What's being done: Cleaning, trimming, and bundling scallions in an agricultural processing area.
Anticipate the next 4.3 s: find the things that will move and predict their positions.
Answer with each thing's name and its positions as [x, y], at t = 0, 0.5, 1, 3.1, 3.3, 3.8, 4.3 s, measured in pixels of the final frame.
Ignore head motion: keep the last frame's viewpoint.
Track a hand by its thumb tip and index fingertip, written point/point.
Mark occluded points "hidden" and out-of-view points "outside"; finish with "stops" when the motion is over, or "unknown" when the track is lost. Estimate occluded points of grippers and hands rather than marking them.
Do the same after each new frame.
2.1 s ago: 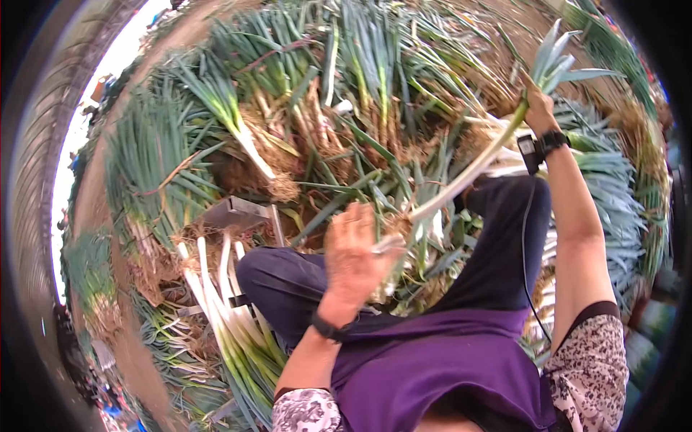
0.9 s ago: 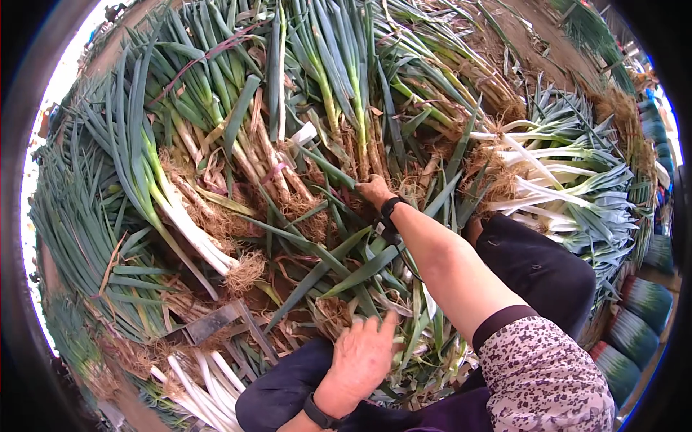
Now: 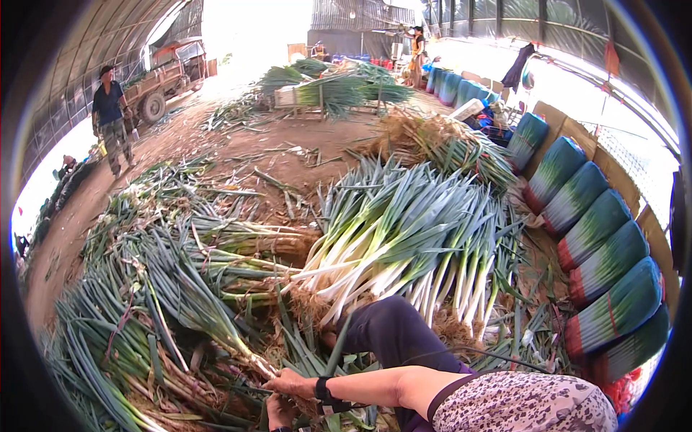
long leafy scallion: [229, 337] [247, 347] [254, 360] [249, 346] [257, 337] [255, 354] [265, 368]
left hand: [275, 391]/[286, 387] [285, 380]/[287, 377] [266, 396]/[260, 375] [295, 423]/[291, 417] [270, 391]/[265, 387] [264, 376]/[272, 366] [278, 384]/[282, 376]
right hand: [270, 386]/[274, 387] [299, 401]/[304, 406] outside [243, 339]/[244, 341] [245, 336]/[244, 336] [247, 358]/[244, 355] [264, 366]/[257, 367]

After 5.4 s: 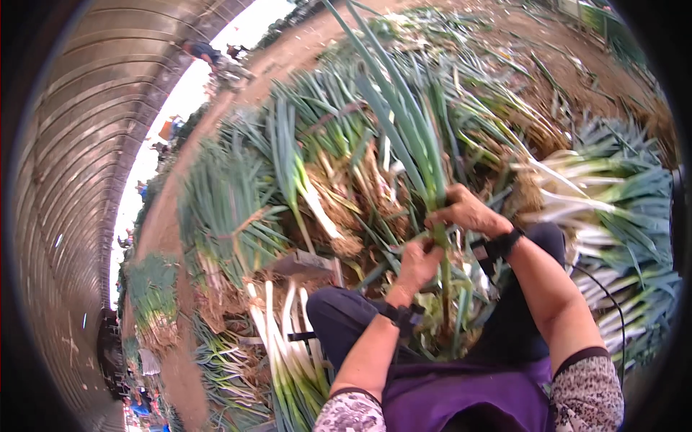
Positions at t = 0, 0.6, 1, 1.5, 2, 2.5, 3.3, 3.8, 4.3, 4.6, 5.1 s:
long leafy scallion: [438, 216] [438, 218] [431, 226] [433, 212] [433, 203] [429, 210] [439, 198] [451, 190] [463, 187] [453, 193] [447, 207]
left hand: [438, 249]/[437, 244] [435, 251]/[445, 247] [445, 257]/[454, 260] [437, 241]/[429, 238] [419, 235]/[418, 239] [430, 255]/[425, 257] [435, 244]/[433, 242] [451, 253]/[444, 245] [438, 293]/[432, 291] [454, 235]/[450, 236] [445, 243]/[445, 246]
right hand: [429, 217]/[428, 216] [437, 221]/[431, 222] [430, 226]/[423, 226] [430, 212]/[431, 208] [428, 195]/[434, 194] [422, 204]/[426, 201] [434, 190]/[435, 188] [448, 163]/[443, 165] [464, 147]/[453, 153] [453, 162]/[439, 169] [446, 168]/[431, 179]

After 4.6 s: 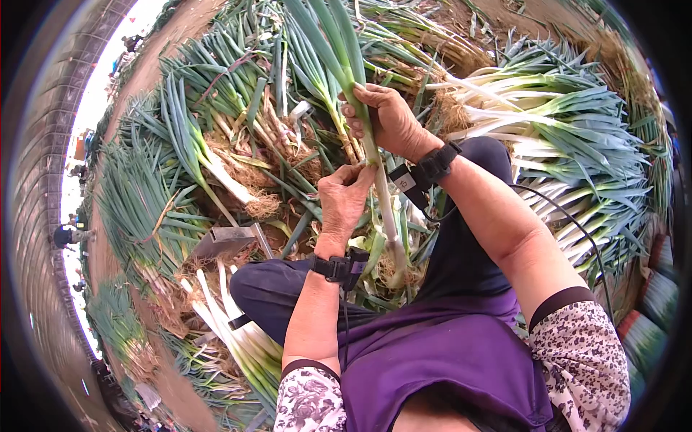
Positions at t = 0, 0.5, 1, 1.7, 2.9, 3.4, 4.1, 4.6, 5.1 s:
long leafy scallion: [363, 121] [360, 138] [372, 121] [418, 113] [459, 108] [488, 106] [470, 115] [479, 81] [191, 165]
left hand: [374, 168]/[370, 170] [366, 179]/[368, 182] [344, 208]/[341, 213] [382, 245]/[370, 256] [362, 256]/[364, 255] [366, 291]/[364, 287] [402, 258]/[410, 258] [341, 288]/[318, 270] [348, 267]/[339, 260]
right hand: [356, 85]/[341, 97] [349, 94]/[334, 109] [365, 63]/[357, 73] [429, 50]/[422, 58] [483, 40]/[482, 39] [494, 72]/[494, 71] [480, 66]/[477, 68] [497, 42]/[493, 40] [135, 139]/[121, 119]

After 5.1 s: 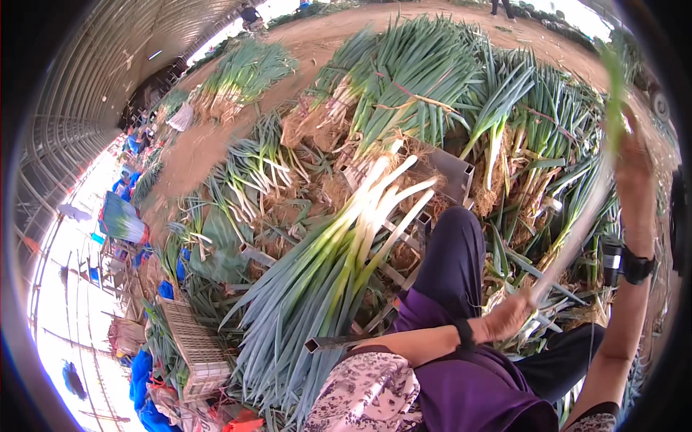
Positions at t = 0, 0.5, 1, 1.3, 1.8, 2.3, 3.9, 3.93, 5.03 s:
long leafy scallion: [600, 184] [296, 106] hidden hidden hidden hidden hidden hidden hidden
thick leafy scallion: [578, 236] [578, 236] [567, 237] [560, 239] [582, 238] [558, 252] [589, 250] [588, 252] [583, 256]
left hand: [524, 306]/[526, 297] [333, 124]/[324, 128] [550, 293]/[543, 294] [536, 306]/[535, 296] [513, 294]/[511, 294] [564, 233]/[566, 241] [591, 256]/[592, 261] [592, 257]/[593, 262] [576, 264]/[574, 270]
right hand: [619, 148]/[616, 124] [578, 261]/[576, 270] [543, 268]/[545, 270] [526, 273]/[529, 279] [553, 279]/[553, 283] [501, 336]/[499, 341] [603, 233]/[597, 236] [604, 234]/[599, 235] [605, 234]/[593, 235]

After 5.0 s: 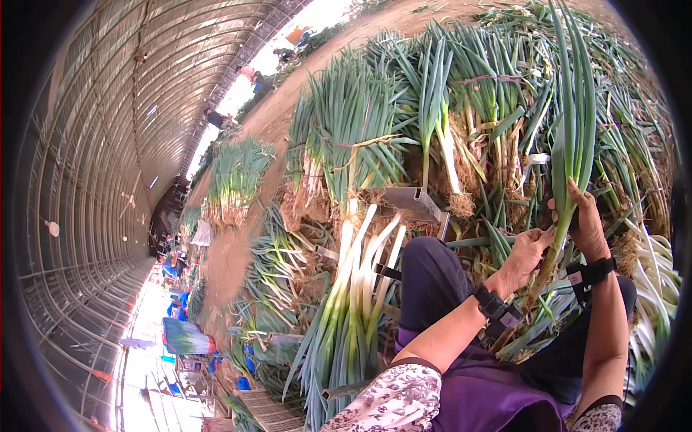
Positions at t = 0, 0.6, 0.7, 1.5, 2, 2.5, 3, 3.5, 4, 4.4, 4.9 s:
thick leafy scallion: [566, 214] [539, 217] [537, 207] [545, 194] [551, 190] [544, 199] [527, 214] [592, 208] [640, 243] [633, 246] [622, 257]
left hand: [554, 233]/[555, 240] [517, 295]/[520, 290] [498, 312]/[493, 314] [543, 243]/[539, 249] [553, 242]/[543, 243] [552, 245]/[555, 252] [536, 297]/[537, 298] [578, 275]/[568, 283] [493, 322]/[486, 340] [536, 321]/[544, 283] [536, 338]/[530, 344]
right hand: [571, 180]/[560, 189] [554, 182]/[541, 185] [561, 173]/[545, 177] [578, 178]/[570, 175] [587, 180]/[581, 171] [583, 181]/[573, 169] [565, 204]/[555, 191] [624, 176]/[614, 169] [672, 208]/[668, 206] [665, 202]/[661, 202] [644, 221]/[640, 222]

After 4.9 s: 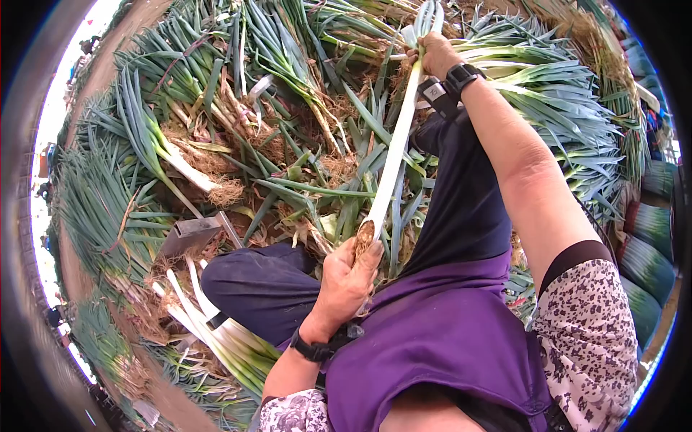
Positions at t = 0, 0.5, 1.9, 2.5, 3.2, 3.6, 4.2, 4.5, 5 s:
thick leafy scallion: [412, 86] [389, 62] [163, 133] stops
scallion with brown outer skin: hidden hidden [288, 99] [320, 128] [320, 117] [335, 77] [324, 100] [319, 111] [329, 112]
slender unpeeled scallion: hidden hidden [305, 120] [335, 168] [324, 152] [324, 152] hidden hidden hidden
left hand: [378, 247]/[380, 253] [335, 221]/[288, 191] [272, 132]/[273, 135] [306, 122]/[314, 119] [313, 122]/[324, 120] [342, 192]/[347, 191] [318, 116]/[327, 110] [322, 133]/[331, 121] [336, 145]/[333, 138]
right hand: [412, 40]/[407, 45] [424, 14]/[421, 18] [310, 163]/[313, 162] [322, 146]/[342, 152] [321, 87]/[331, 100] [320, 44]/[319, 53] [306, 78]/[308, 76] [302, 87]/[307, 81] [311, 79]/[316, 73]

